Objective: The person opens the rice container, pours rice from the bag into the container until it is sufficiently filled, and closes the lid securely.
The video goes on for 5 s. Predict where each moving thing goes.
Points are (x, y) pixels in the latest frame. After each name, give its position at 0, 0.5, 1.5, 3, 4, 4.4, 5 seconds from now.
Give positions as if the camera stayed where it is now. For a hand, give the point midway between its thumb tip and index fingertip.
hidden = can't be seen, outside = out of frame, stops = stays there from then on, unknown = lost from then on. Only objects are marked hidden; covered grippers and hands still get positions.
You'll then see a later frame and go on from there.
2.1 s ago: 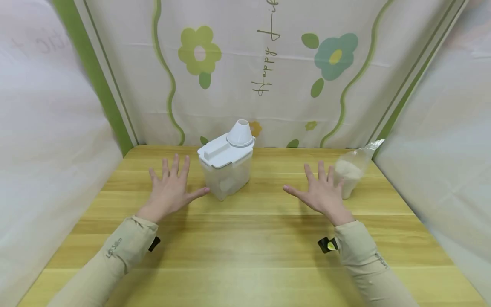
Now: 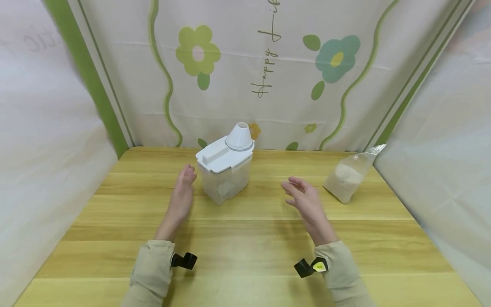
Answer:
clear rice container with white lid: (226, 166) (226, 166) (226, 166) (230, 168) (235, 172) (240, 175) (242, 177)
left hand: (187, 166) (189, 159) (190, 148) (207, 158) (216, 168) (222, 173) (226, 177)
right hand: (286, 181) (268, 175) (240, 172) (243, 171) (247, 176) (251, 177) (255, 180)

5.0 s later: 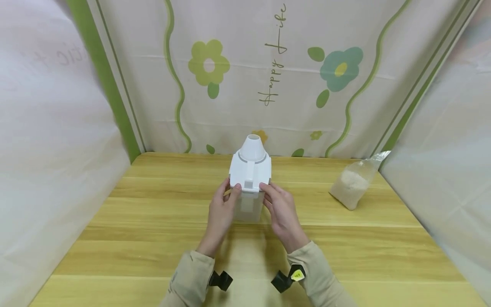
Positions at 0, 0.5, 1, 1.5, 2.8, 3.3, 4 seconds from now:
clear rice container with white lid: (250, 181) (253, 185) (258, 189) (258, 194) (260, 198) stops
left hand: (234, 180) (238, 186) (241, 193) (241, 199) (243, 205) (232, 189) (236, 188)
right hand: (262, 183) (265, 188) (271, 193) (274, 199) (276, 203) (274, 200) (269, 189)

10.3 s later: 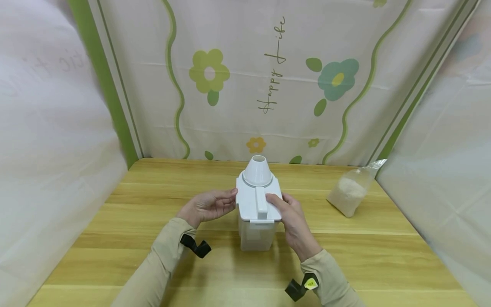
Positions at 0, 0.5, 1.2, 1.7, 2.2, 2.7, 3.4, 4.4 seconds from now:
left hand: (237, 193) (237, 193) (237, 194) (237, 194) (237, 193) (237, 190) (241, 195) (250, 216)

